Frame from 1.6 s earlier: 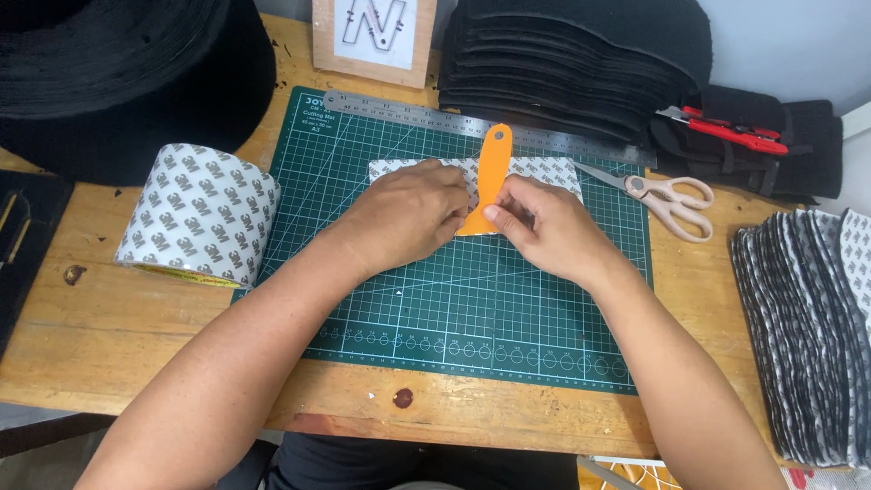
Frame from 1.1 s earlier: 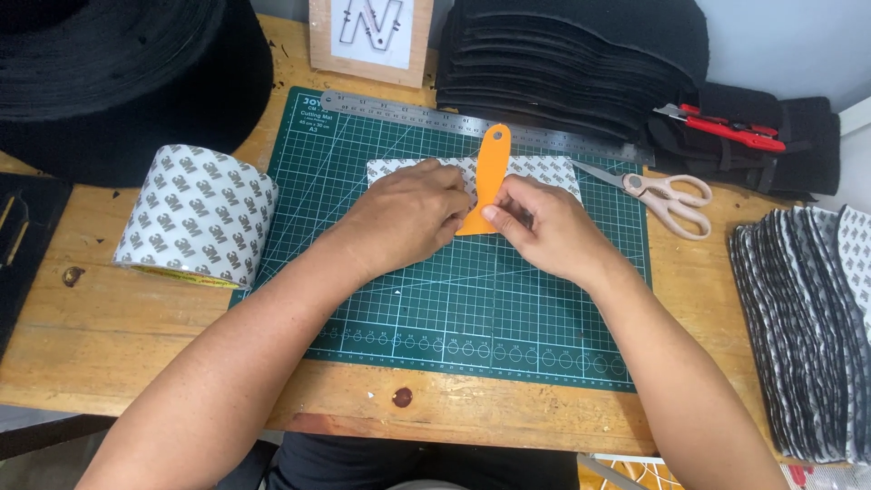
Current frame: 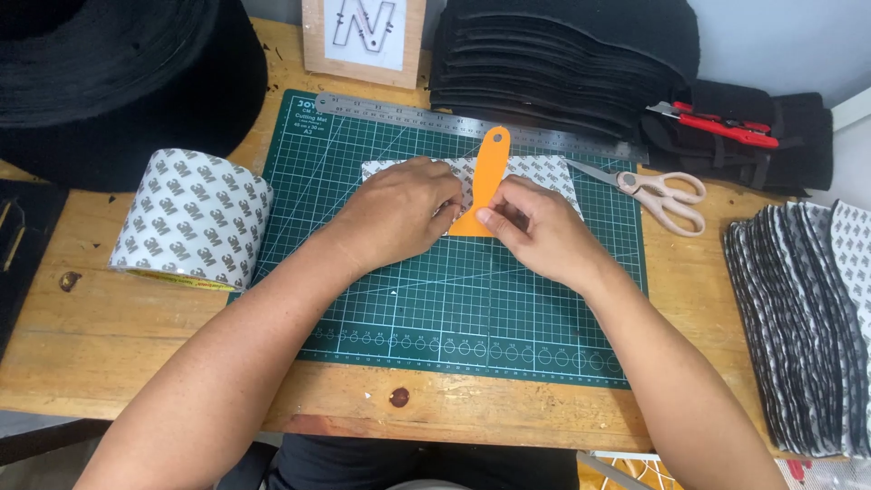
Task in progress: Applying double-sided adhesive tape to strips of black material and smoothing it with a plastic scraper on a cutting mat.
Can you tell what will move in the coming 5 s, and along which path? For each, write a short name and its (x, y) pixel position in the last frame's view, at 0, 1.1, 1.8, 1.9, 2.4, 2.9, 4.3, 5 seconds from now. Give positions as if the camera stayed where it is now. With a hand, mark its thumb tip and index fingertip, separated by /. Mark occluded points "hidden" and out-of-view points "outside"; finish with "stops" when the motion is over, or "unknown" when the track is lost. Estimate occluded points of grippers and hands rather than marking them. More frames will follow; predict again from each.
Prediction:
orange plastic scraper: (486, 182) (534, 177) (537, 169) (528, 171) (495, 182) (600, 132) (591, 132) (509, 172)
black strip covered with white printed tape: (467, 193) (470, 195) (472, 194) (471, 195) (469, 197) (472, 197) (478, 178) (481, 190)
left hand: (450, 208)/(450, 214) (455, 219)/(462, 210) (457, 212)/(462, 210) (453, 209)/(462, 206) (446, 203)/(465, 197) (444, 238)/(455, 191) (454, 193)/(462, 185) (415, 194)/(433, 192)
right hand: (486, 212)/(486, 220) (528, 207)/(526, 211) (528, 204)/(524, 213) (518, 203)/(513, 210) (493, 217)/(488, 225) (582, 147)/(572, 157) (568, 155)/(566, 136) (494, 197)/(487, 183)

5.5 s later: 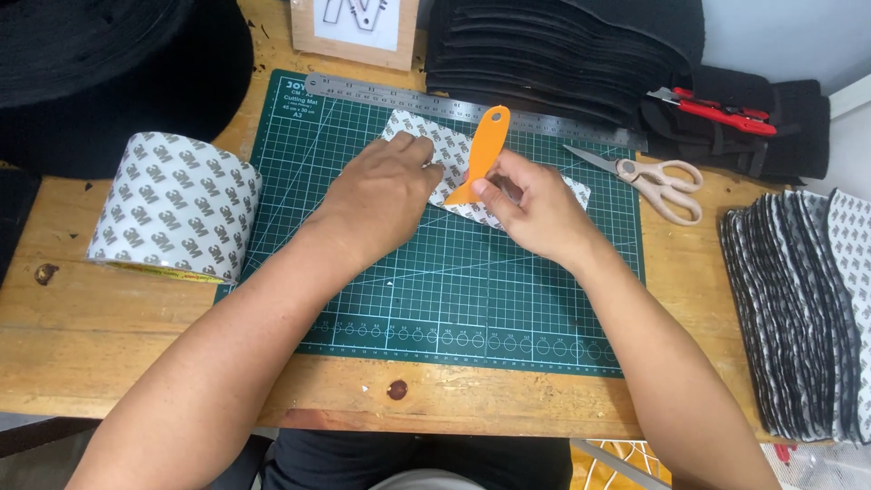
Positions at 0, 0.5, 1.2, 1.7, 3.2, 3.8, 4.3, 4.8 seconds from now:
orange plastic scraper: (482, 157) (481, 163) (502, 170) (516, 176) (548, 199) (543, 153) (433, 120) (449, 153)
left hand: (410, 184)/(432, 183) (413, 185)/(433, 182) (411, 184)/(430, 184) (411, 184)/(430, 186) (412, 187)/(427, 183) (402, 174)/(425, 143) (386, 176)/(408, 125) (383, 178)/(411, 130)
right hand: (472, 180)/(468, 184) (478, 188)/(473, 194) (504, 196)/(497, 202) (514, 206)/(512, 217) (557, 224)/(551, 231) (531, 186)/(523, 189) (428, 154)/(433, 160) (457, 181)/(456, 188)

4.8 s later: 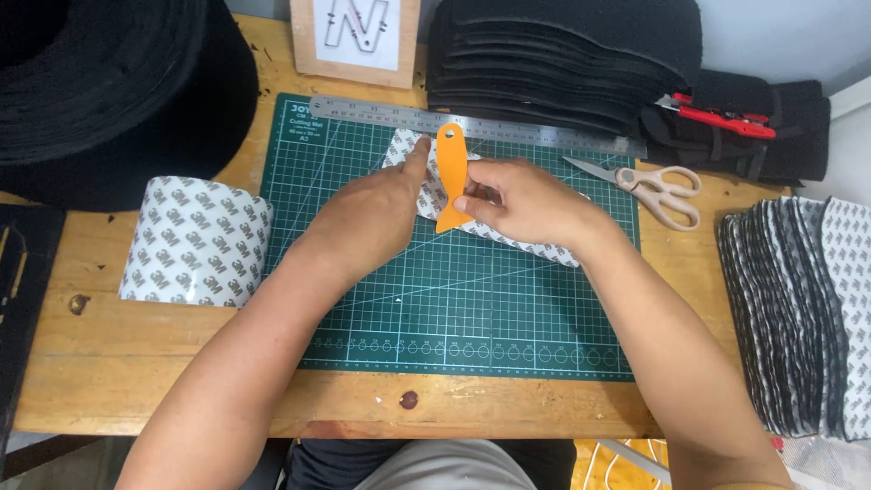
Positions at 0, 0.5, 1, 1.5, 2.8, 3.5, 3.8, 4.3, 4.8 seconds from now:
orange plastic scraper: (453, 177) (480, 189) (517, 204) (560, 216) (606, 176) (647, 163) (654, 162) (670, 155) (623, 181)
black strip covered with white printed tape: (483, 199) (484, 193) (482, 190) (488, 193) (489, 204) (515, 196) (518, 191) (523, 190) (524, 205)
left hand: (391, 207)/(416, 156) (399, 196)/(422, 157) (409, 193)/(427, 160) (408, 193)/(427, 156) (407, 179)/(379, 141) (413, 152)/(426, 143) (410, 150)/(417, 149) (412, 151)/(420, 150) (437, 178)/(439, 169)
right hand: (462, 204)/(461, 209) (487, 215)/(484, 222) (526, 224)/(525, 234) (562, 237)/(564, 245) (596, 197)/(582, 191) (631, 180)/(609, 176) (639, 177)/(624, 172) (654, 172)/(642, 160) (591, 205)/(600, 191)

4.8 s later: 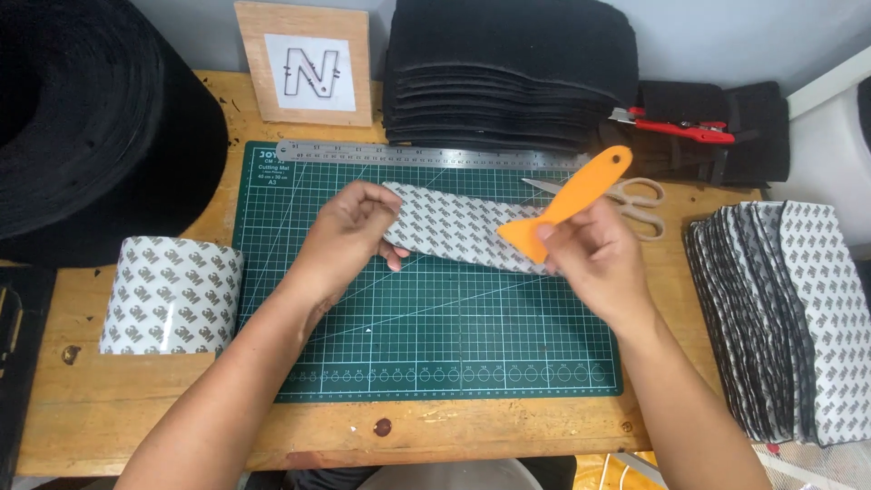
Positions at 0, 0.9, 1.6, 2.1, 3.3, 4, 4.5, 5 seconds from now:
orange plastic scraper: (566, 203) (511, 225) (503, 233) (500, 236) (501, 236) (506, 227) (496, 235) (481, 241)
left hand: (391, 211)/(396, 202) (396, 239)/(405, 230) (395, 237)/(406, 228) (395, 238)/(404, 228) (396, 240)/(405, 230) stops
right hand: (538, 227)/(547, 213) (498, 251)/(501, 247) (494, 261)/(498, 262) (489, 263)/(495, 265) (489, 258)/(495, 266) (494, 250)/(501, 261) (486, 258)/(494, 269) (474, 264)/(482, 277)

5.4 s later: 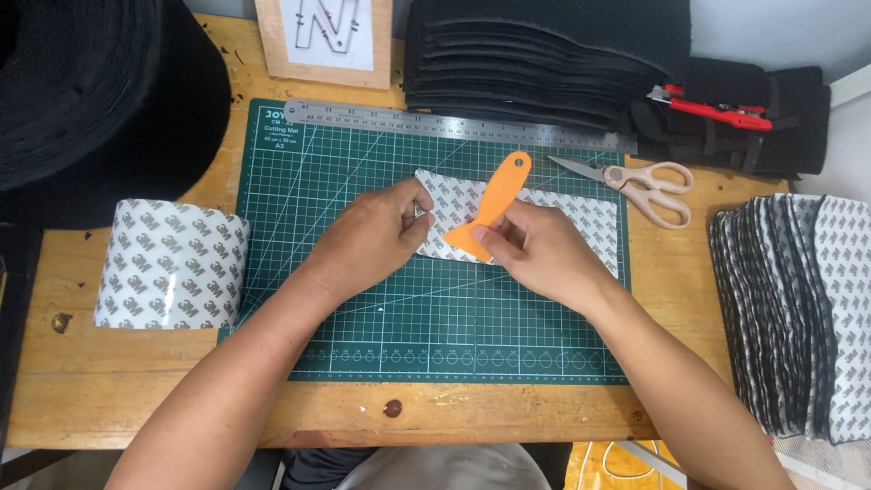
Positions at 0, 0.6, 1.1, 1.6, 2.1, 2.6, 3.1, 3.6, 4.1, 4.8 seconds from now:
orange plastic scraper: (491, 206) (477, 216) (476, 226) (487, 211) (486, 225) (666, 127) (659, 132) (649, 135) (643, 131) (528, 174)
black strip covered with white printed tape: (514, 227) (514, 227) (514, 228) (512, 232) (513, 231) (498, 178) (495, 169) (492, 170) (493, 176) (500, 193)
left hand: (421, 223)/(429, 214) (422, 222)/(429, 213) (418, 216)/(428, 213) (415, 222)/(426, 207) (414, 219)/(428, 210) (380, 154)/(391, 150) (372, 148)/(378, 145) (371, 147)/(378, 144) (375, 149)/(384, 147) (419, 195)/(416, 177)
right hand: (484, 234)/(485, 242) (474, 248)/(476, 254) (472, 255)/(470, 265) (474, 239)/(472, 245) (469, 252)/(466, 262) (632, 137)/(622, 150) (634, 141)/(622, 142) (624, 142)/(613, 143) (621, 149)/(615, 135) (522, 204)/(521, 186)

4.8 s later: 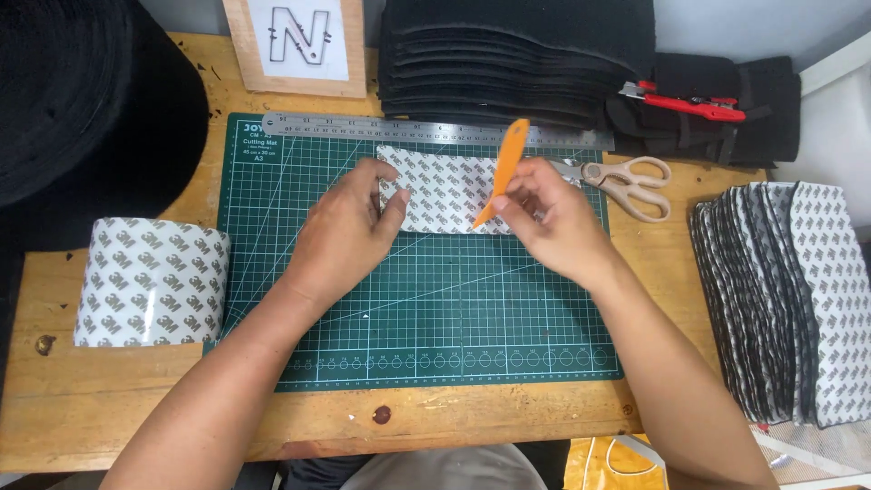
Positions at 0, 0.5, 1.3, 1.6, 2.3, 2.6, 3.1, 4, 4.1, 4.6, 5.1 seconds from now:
orange plastic scraper: (504, 173) (463, 182) (505, 190) (530, 192) (471, 206) (436, 220) (467, 208) (656, 219) (663, 215) (663, 215) hidden
black strip covered with white printed tape: (478, 193) (481, 194) (477, 193) (476, 195) (492, 210) (492, 209) (490, 208) (485, 203) (488, 198) (465, 200) (486, 164)
left hand: (396, 199)/(394, 181) (395, 204)/(396, 178) (393, 206)/(395, 180) (393, 207)/(393, 181) (390, 227)/(398, 224) (387, 225)/(396, 221) (401, 209)/(394, 213) (429, 262)/(422, 163) (427, 249)/(434, 151) (410, 258)/(459, 175) (400, 214)/(416, 126)
right hand: (499, 203)/(497, 185) (473, 203)/(474, 196) (516, 212)/(517, 215) (540, 217)/(540, 219) (475, 226)/(473, 219) (454, 238)/(455, 239) (463, 232)/(458, 227) (620, 218)/(614, 225) (621, 190)/(625, 199) (535, 194)/(560, 124) (567, 168)/(588, 121)

